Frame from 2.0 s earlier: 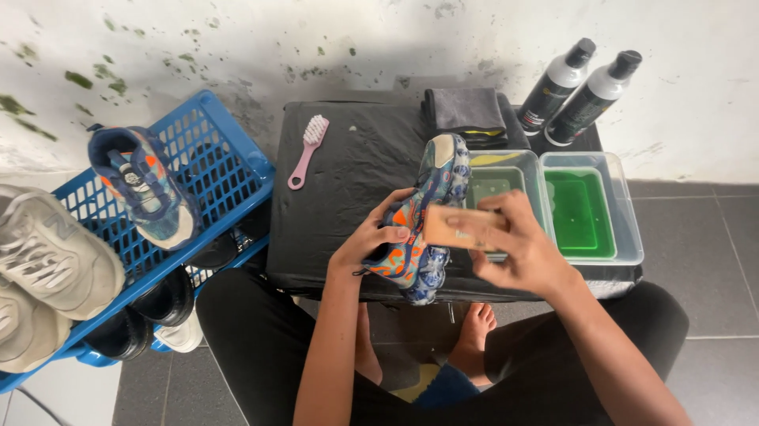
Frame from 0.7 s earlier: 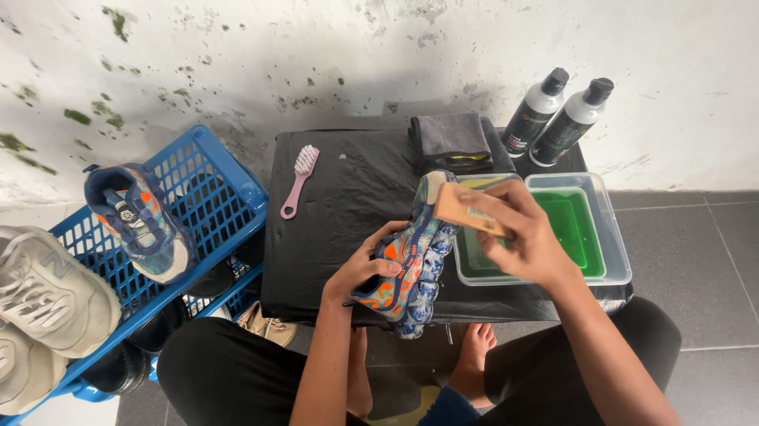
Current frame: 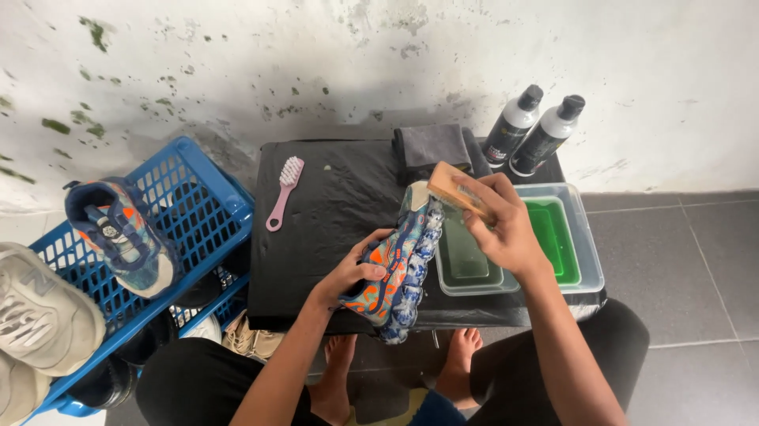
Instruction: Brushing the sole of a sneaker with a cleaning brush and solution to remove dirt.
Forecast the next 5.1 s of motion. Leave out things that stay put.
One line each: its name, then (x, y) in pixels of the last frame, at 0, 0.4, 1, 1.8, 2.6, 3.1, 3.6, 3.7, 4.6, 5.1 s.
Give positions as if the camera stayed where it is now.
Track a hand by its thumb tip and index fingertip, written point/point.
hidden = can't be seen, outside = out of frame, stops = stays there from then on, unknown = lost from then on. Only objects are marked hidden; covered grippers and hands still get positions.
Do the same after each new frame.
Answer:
wooden block cleaning brush: (463, 194) (467, 188) (479, 190) (466, 219) (466, 212) (471, 206) (473, 219) (476, 198) (470, 211) (457, 224)
left hand: (383, 278)/(402, 241) (382, 277)/(403, 239) (380, 277)/(404, 239) (380, 281)/(407, 244) (382, 285)/(407, 248) (383, 285)/(407, 247) (386, 284)/(410, 247) (386, 284)/(410, 247) (382, 273)/(404, 239) (373, 262)/(399, 228)
right hand: (464, 215)/(455, 180) (474, 219)/(455, 184) (479, 229)/(459, 193) (476, 238)/(457, 201) (472, 226)/(459, 190) (473, 235)/(458, 198) (476, 231)/(462, 196) (480, 222)/(470, 185) (475, 241)/(457, 208) (464, 240)/(448, 204)

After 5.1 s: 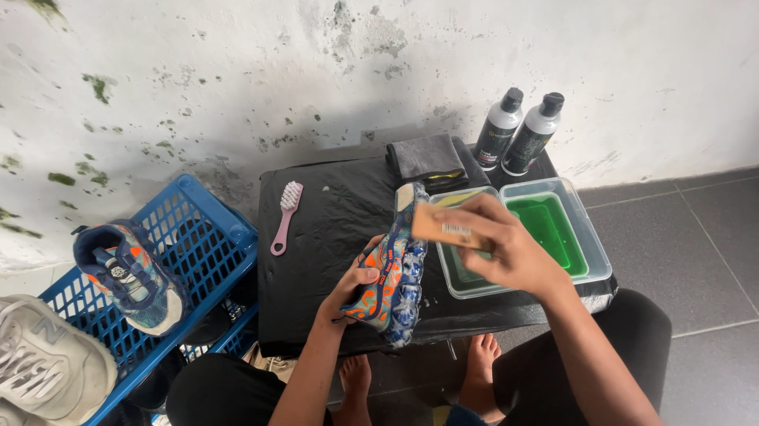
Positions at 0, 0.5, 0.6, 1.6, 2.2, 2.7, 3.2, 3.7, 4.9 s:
wooden block cleaning brush: (451, 227) (455, 211) (450, 221) (427, 223) (423, 216) (425, 208) (431, 203) (434, 203) (418, 210)
left hand: (373, 273)/(395, 238) (376, 271)/(396, 235) (377, 268)/(397, 233) (377, 259)/(398, 244) (369, 265)/(392, 245) (369, 268)/(392, 242) (375, 261)/(395, 239) (373, 265)/(396, 235) (365, 262)/(384, 253)
right hand: (459, 242)/(440, 209) (456, 240)/(440, 205) (454, 244)/(439, 209) (424, 263)/(420, 214) (428, 243)/(427, 197) (431, 233)/(433, 192) (430, 231)/(433, 189) (429, 232)/(433, 191) (427, 235)/(426, 193)

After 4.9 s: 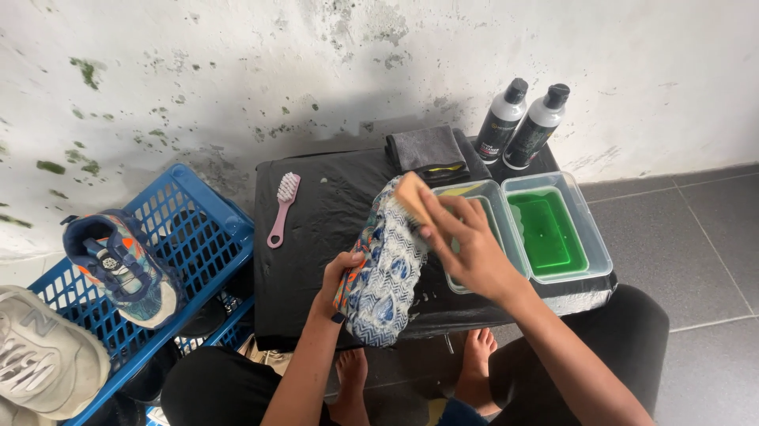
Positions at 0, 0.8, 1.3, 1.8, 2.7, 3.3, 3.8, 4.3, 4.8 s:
wooden block cleaning brush: (421, 205) (409, 216) (416, 213) (428, 209) (422, 214) (415, 228) (417, 231) (423, 213) (428, 211)
left hand: (364, 257)/(384, 248) (371, 250)/(381, 254) (372, 257)/(367, 259) (372, 260)/(386, 245) (369, 262)/(374, 240) (361, 259)/(375, 242) (365, 257)/(387, 245) (373, 258)/(385, 236) (363, 253)/(390, 250)
right hand: (429, 230)/(429, 187) (417, 244)/(415, 199) (422, 238)/(423, 192) (426, 235)/(432, 192) (424, 244)/(424, 196) (412, 262)/(411, 214) (416, 257)/(417, 210) (425, 243)/(428, 197) (425, 247)/(427, 201)

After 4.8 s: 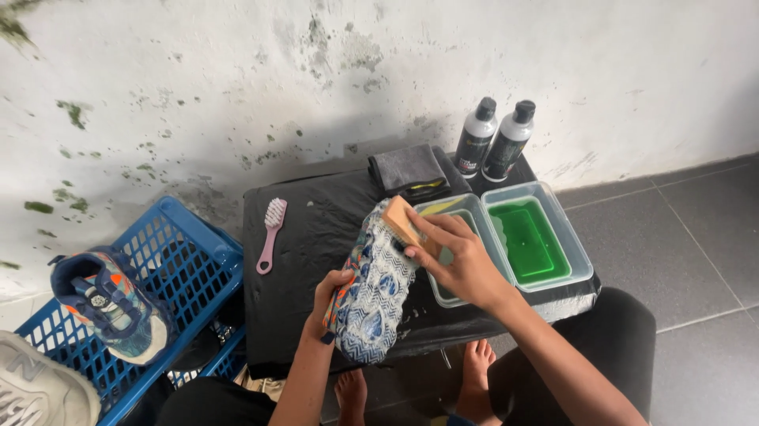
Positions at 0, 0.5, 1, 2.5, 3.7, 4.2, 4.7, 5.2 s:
wooden block cleaning brush: (408, 226) (406, 232) (405, 241) (416, 222) (411, 229) (416, 224) stops
left hand: (352, 269)/(378, 264) (355, 273)/(372, 264) (362, 270)/(359, 278) (360, 273)/(363, 267) (356, 276)/(369, 271) (360, 277)/(363, 273) (352, 273)/(366, 275) (356, 278)/(371, 267)

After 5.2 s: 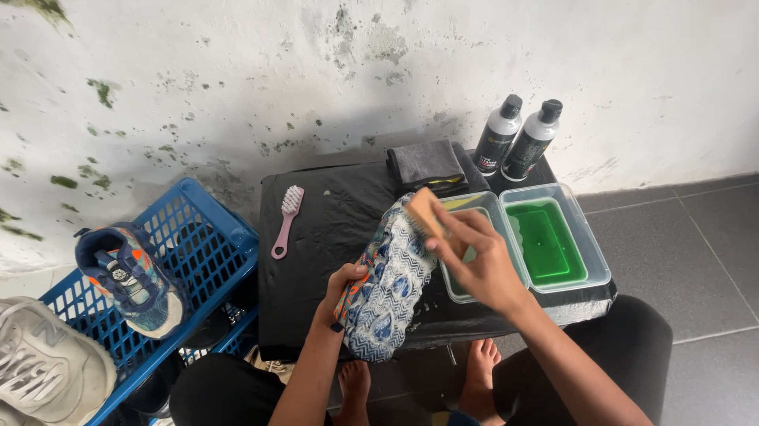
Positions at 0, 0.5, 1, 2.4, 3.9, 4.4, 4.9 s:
blue and orange patterned sneaker: (387, 279) (382, 280) (383, 285) (378, 272) (388, 273) (370, 253) (377, 246)
wooden block cleaning brush: (432, 217) (419, 227) (426, 218) (439, 206) (413, 244) (425, 249) (434, 246)
left hand: (368, 269)/(383, 259) (372, 260)/(371, 267) (363, 269)/(388, 263) (362, 266)/(394, 260) (361, 265)/(384, 247) (336, 248)/(372, 233) (348, 252)/(374, 226)
right hand: (423, 252)/(429, 211) (417, 253)/(420, 213) (426, 236)/(430, 199) (438, 232)/(444, 197) (409, 274)/(408, 237) (424, 275)/(422, 237) (434, 261)/(435, 225)

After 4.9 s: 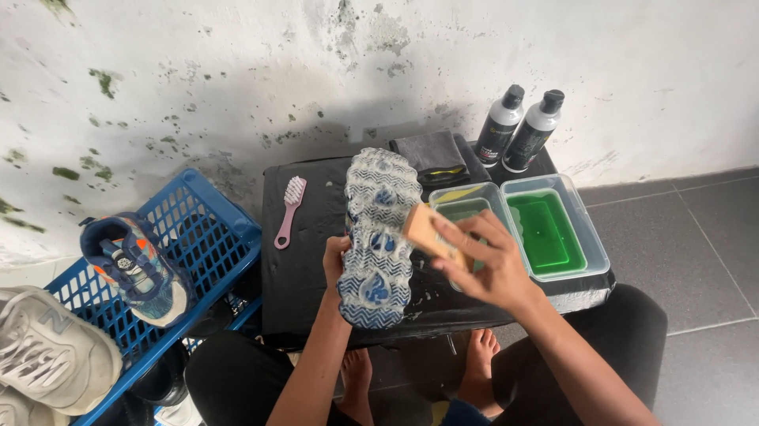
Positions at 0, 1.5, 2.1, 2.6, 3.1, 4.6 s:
blue and orange patterned sneaker: (379, 238) (382, 238) (390, 235) (396, 237) stops
wooden block cleaning brush: (436, 237) (429, 243) (414, 280) (414, 286) (407, 287) (423, 267)
left hand: (351, 243)/(377, 218) (360, 232)/(358, 240) (361, 238)/(386, 219) (363, 235)/(385, 232) (363, 226)/(389, 223) (371, 231)/(394, 225)
right hand: (437, 252)/(438, 216) (424, 271)/(422, 235) (412, 304)/(402, 269) (411, 301)/(403, 265) (407, 297)/(401, 260) (420, 292)/(413, 253)

